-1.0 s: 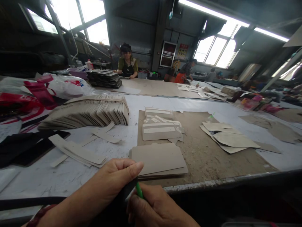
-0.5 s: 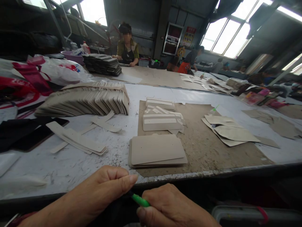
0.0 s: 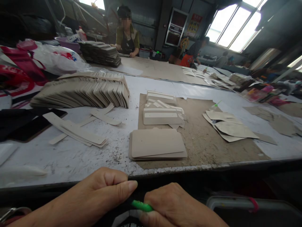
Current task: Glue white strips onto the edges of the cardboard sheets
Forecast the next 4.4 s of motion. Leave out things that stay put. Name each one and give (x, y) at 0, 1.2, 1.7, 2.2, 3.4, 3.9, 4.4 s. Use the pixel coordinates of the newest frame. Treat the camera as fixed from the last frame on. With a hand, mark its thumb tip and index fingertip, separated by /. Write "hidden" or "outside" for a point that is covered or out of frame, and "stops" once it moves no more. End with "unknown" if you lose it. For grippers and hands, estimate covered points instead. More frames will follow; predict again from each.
glue bottle with green nozzle: (144, 207) (142, 213) (158, 182) (155, 177) (145, 176) (143, 179) (147, 184)
black cloth scrap: (120, 208) hidden hidden (131, 185) (130, 190) (131, 186) (129, 176)
right hand: (141, 222)/(161, 224) (137, 226)/(156, 223) (156, 185)/(161, 199) (154, 178)/(156, 185) (141, 178)/(142, 186) (137, 185)/(132, 203) (144, 176)/(142, 204)

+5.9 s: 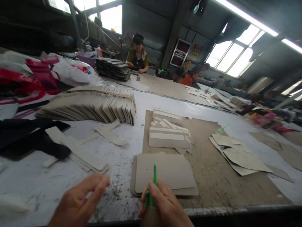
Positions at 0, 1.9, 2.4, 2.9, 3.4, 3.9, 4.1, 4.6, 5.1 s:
glue bottle with green nozzle: (151, 208) (186, 189) (182, 172) (173, 169) (175, 169) (176, 169) (172, 167) (174, 168) (170, 168)
left hand: (107, 182)/(105, 182) (149, 197)/(154, 184) (141, 190)/(150, 184) stops
right hand: (151, 179)/(142, 202) (191, 183)/(192, 172) (177, 172)/(189, 161) (169, 171)/(178, 158) (172, 170)/(180, 158) (173, 171)/(180, 158) (170, 169)/(177, 156) (173, 169)/(178, 157) (169, 171)/(173, 157)

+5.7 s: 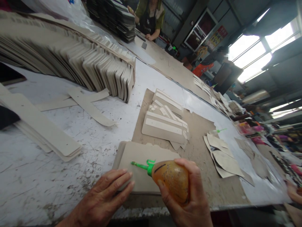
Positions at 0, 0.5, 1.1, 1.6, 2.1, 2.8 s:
glue bottle with green nozzle: (170, 178) (217, 201) (217, 204) (215, 197) (227, 211) (169, 176)
grey cardboard sheet: (148, 169) (148, 169) (151, 172) (150, 172) (150, 172) (145, 180)
right hand: (166, 179)/(176, 163) (220, 200)/(220, 186) (217, 204)/(224, 194) (212, 196)/(222, 187) (228, 207)/(232, 196) (165, 178)/(177, 163)

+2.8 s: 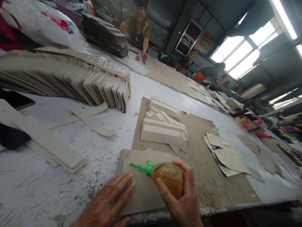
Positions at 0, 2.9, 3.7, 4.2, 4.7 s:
glue bottle with green nozzle: (166, 177) (194, 183) (173, 180) (212, 183) (200, 187)
left hand: (125, 207)/(135, 186) (130, 203)/(140, 186) (128, 203)/(137, 186) unknown
right hand: (162, 178)/(174, 164) (190, 184)/(202, 173) (168, 182)/(179, 167) (222, 180)/(201, 177) (200, 188)/(205, 178)

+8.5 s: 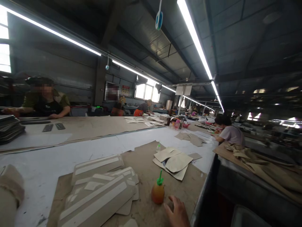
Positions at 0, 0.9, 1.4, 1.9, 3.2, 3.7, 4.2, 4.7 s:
grey cardboard sheet: (128, 224) outside outside stops
right hand: (165, 205)/(165, 200) outside outside outside unknown

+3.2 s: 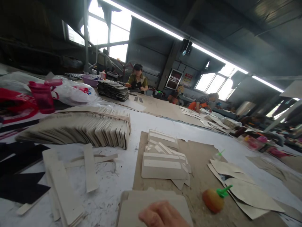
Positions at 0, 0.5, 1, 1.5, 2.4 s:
white strip: hidden hidden outside (138, 209) (137, 205)

